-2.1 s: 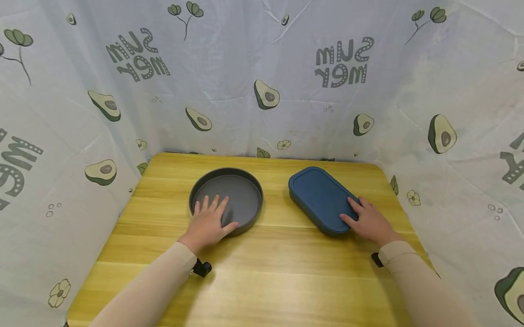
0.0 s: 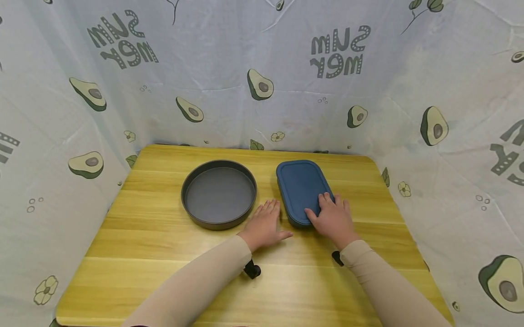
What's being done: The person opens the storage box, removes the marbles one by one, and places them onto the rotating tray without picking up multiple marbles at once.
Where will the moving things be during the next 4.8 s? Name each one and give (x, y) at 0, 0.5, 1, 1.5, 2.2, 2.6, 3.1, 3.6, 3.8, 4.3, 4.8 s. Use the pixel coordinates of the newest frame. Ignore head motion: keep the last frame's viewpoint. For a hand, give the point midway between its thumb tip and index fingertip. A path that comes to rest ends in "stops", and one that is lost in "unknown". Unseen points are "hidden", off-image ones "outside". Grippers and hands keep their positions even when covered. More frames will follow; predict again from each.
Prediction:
right hand: (324, 204) (320, 205) (317, 204) (302, 215) (294, 218) stops

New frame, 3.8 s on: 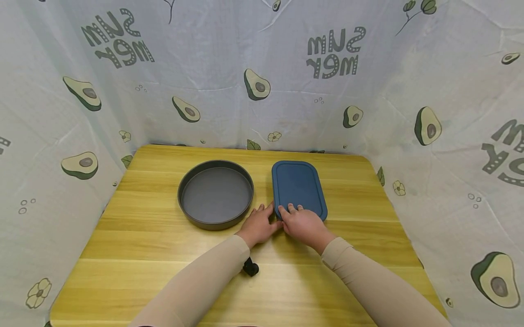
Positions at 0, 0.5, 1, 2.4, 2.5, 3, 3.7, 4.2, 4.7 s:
blue storage box lid: (299, 191) (299, 191) (299, 190) (308, 182) (312, 181) (317, 185) (324, 185) (333, 187) (341, 187)
right hand: (291, 216) (291, 216) (289, 218) (309, 204) (313, 202) (322, 202) (334, 204) (350, 205) (364, 205)

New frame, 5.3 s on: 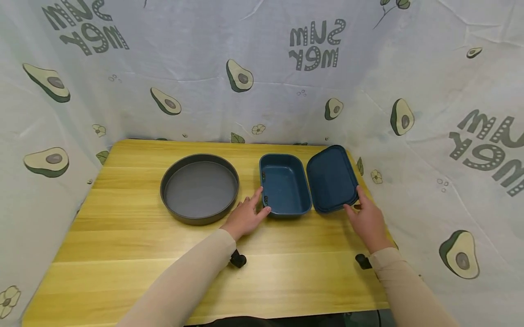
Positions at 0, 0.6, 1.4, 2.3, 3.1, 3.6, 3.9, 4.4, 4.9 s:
blue storage box lid: (332, 179) (332, 185) (330, 189) stops
left hand: (276, 198) (276, 198) (276, 199) (276, 198) (214, 177) (178, 177) (177, 182) stops
right hand: (363, 196) (364, 207) (360, 214) (350, 207) (337, 197) (321, 189) (306, 188) (291, 189) (284, 174)

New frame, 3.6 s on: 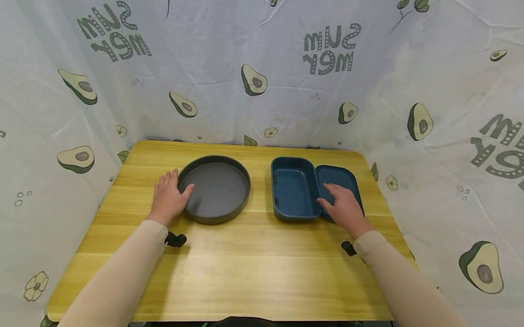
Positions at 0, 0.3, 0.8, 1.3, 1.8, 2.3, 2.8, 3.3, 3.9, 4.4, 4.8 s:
small glass marble: hidden hidden hidden hidden hidden hidden hidden (277, 183) (278, 182) (284, 165) (278, 159)
right hand: (333, 193) (318, 192) (303, 192) (296, 177) (289, 179) (285, 184) (284, 186) (285, 186) (287, 184) (293, 166) (287, 159)

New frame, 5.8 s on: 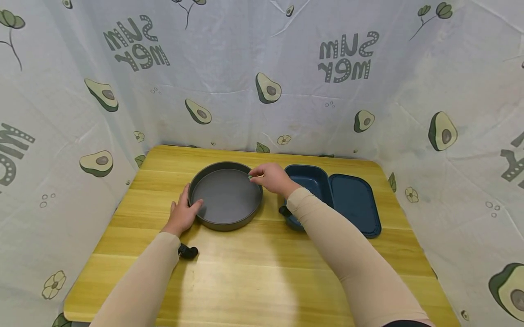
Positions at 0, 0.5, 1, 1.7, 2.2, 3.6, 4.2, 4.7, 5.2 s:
small glass marble: (250, 177) (239, 184) (236, 186) (225, 199) (225, 199) hidden hidden hidden hidden
small glass marble: hidden hidden hidden hidden hidden (297, 217) (299, 218) (297, 210) (286, 196)
right hand: (258, 179) (246, 186) (244, 187) (261, 176) (297, 191) (308, 225) (309, 224) (306, 213) (293, 201)

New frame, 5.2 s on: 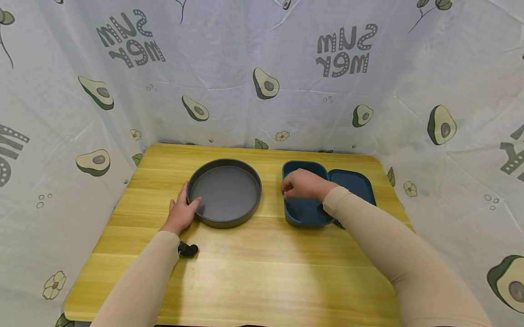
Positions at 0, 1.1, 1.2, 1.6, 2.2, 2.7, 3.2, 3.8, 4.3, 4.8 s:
small glass marble: (284, 193) (247, 195) (244, 196) (240, 197) (231, 211) (231, 211) (231, 211) (231, 211) hidden hidden
right hand: (292, 197) (255, 196) (253, 197) (249, 199) (247, 196) (268, 186) (300, 196) (304, 216) stops

